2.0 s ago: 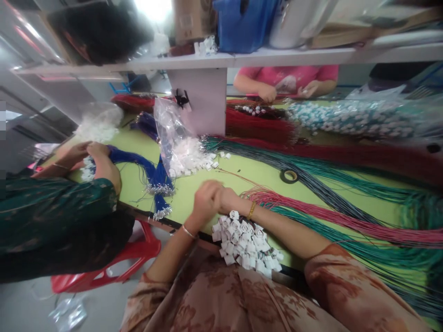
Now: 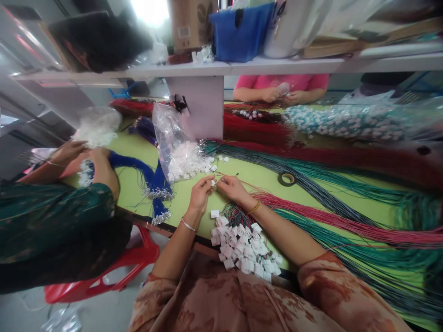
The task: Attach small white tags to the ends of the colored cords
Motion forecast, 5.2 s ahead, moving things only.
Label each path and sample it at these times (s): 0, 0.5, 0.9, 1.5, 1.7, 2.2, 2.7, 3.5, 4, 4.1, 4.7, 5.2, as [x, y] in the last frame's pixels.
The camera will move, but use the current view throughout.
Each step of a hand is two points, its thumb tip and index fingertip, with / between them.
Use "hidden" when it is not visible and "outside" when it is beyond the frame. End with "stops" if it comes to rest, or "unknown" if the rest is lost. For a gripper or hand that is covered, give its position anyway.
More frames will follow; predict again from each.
small white tag: [213, 183] [208, 183] [211, 185] [209, 191] [209, 192] [212, 189] [214, 189] [214, 189] [214, 188] [214, 188] [218, 188] [219, 190]
left hand: [213, 182]/[213, 178] [210, 181]/[208, 180] [213, 183]/[211, 183] [211, 188]/[210, 188] [210, 189]/[210, 189] [214, 187]/[214, 186] [216, 187]/[215, 186] [216, 187]/[216, 186] [216, 186]/[216, 186] [217, 186]/[216, 186] stops
right hand: [217, 183]/[222, 188] [218, 184]/[222, 188] [216, 184]/[222, 189] [223, 179]/[223, 184] [223, 184]/[223, 186] [222, 189]/[224, 194] [222, 193]/[223, 195] [220, 180]/[220, 183] [223, 183]/[223, 186] [224, 186]/[225, 189] stops

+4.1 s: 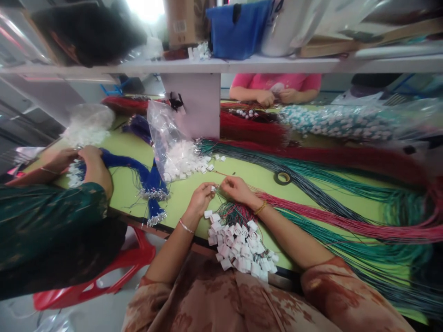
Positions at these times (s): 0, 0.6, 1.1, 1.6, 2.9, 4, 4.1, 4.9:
small white tag: [213, 188] [216, 189] [217, 190] [210, 201] stops

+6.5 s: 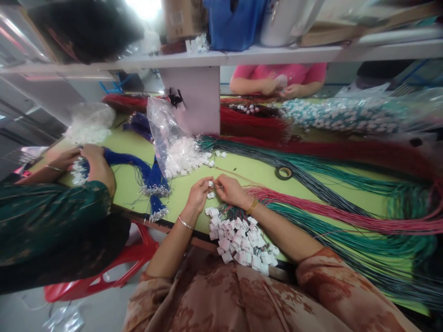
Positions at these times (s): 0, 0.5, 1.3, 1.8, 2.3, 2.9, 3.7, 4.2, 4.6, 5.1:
left hand: [212, 182]/[213, 179] [213, 182]/[214, 180] [211, 182]/[213, 180] [211, 182]/[210, 181] [211, 182]/[209, 182] [210, 182]/[211, 182] [213, 181]/[212, 180] [212, 168]/[206, 168] [212, 177]/[209, 175] [210, 179]/[209, 175]
right hand: [217, 187]/[216, 187] [216, 184]/[216, 187] [214, 166]/[214, 167] [219, 176]/[218, 178] [220, 183]/[222, 187] [221, 185]/[220, 176] [220, 180]/[224, 186] [223, 181]/[225, 181] [219, 178]/[222, 183] [219, 182]/[220, 185]

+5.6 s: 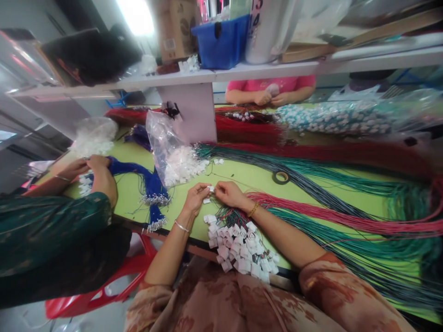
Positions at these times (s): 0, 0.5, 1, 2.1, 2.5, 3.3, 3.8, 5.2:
bundle of red, green and black cords with white tags: [287, 211] [287, 211] [287, 211] [287, 211] [287, 211] [287, 211] [287, 211] [283, 203]
small white tag: [211, 189] [207, 199] [212, 187] [213, 189] [211, 190] [213, 190] [217, 193] hidden
left hand: [212, 189]/[210, 187] [207, 199]/[207, 197] [213, 187]/[211, 185] [213, 189]/[213, 188] [212, 189]/[212, 188] [214, 190]/[214, 188] [218, 192]/[218, 191] [262, 205]/[266, 201]
right hand: [216, 192]/[217, 196] [216, 193]/[217, 195] [221, 189]/[222, 191] [218, 177]/[218, 179] [219, 181]/[219, 184] [221, 192]/[222, 194] [221, 192]/[222, 196] [271, 203]/[271, 199]

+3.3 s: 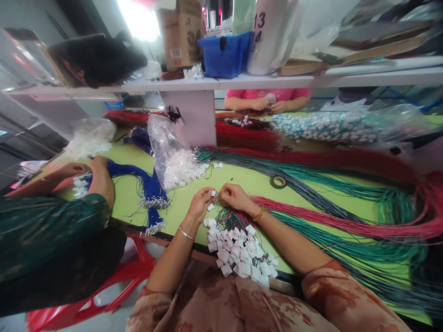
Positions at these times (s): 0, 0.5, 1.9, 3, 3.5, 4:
black tape roll: [278, 182] [278, 182] [278, 182] [277, 178] [274, 201] [257, 215]
bundle of red, green and black cords with white tags: [285, 217] [285, 217] [282, 207] [282, 209] [279, 207] hidden
left hand: [214, 193]/[214, 191] [218, 195]/[218, 194] [261, 208]/[265, 204] [268, 195]/[268, 185] [263, 193]/[261, 197] unknown
right hand: [221, 195]/[222, 197] [220, 196]/[221, 199] [269, 206]/[269, 203] [277, 179]/[280, 182] [280, 189]/[280, 201] [255, 217]/[256, 222]

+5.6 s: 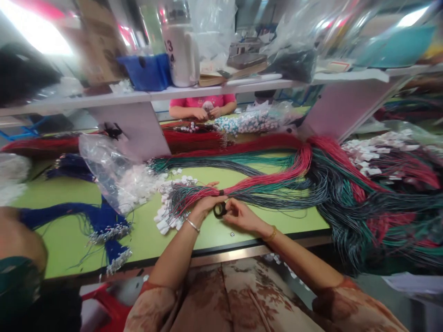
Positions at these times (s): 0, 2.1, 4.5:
black tape roll: [220, 209] [236, 176] [236, 176]
bundle of red, green and black cords with white tags: [232, 193] [237, 191] [411, 189]
left hand: [226, 194]/[221, 185] [218, 183]/[218, 182] [303, 191]/[304, 189]
right hand: [224, 218]/[228, 213] [225, 188]/[224, 192] [417, 154]/[427, 156]

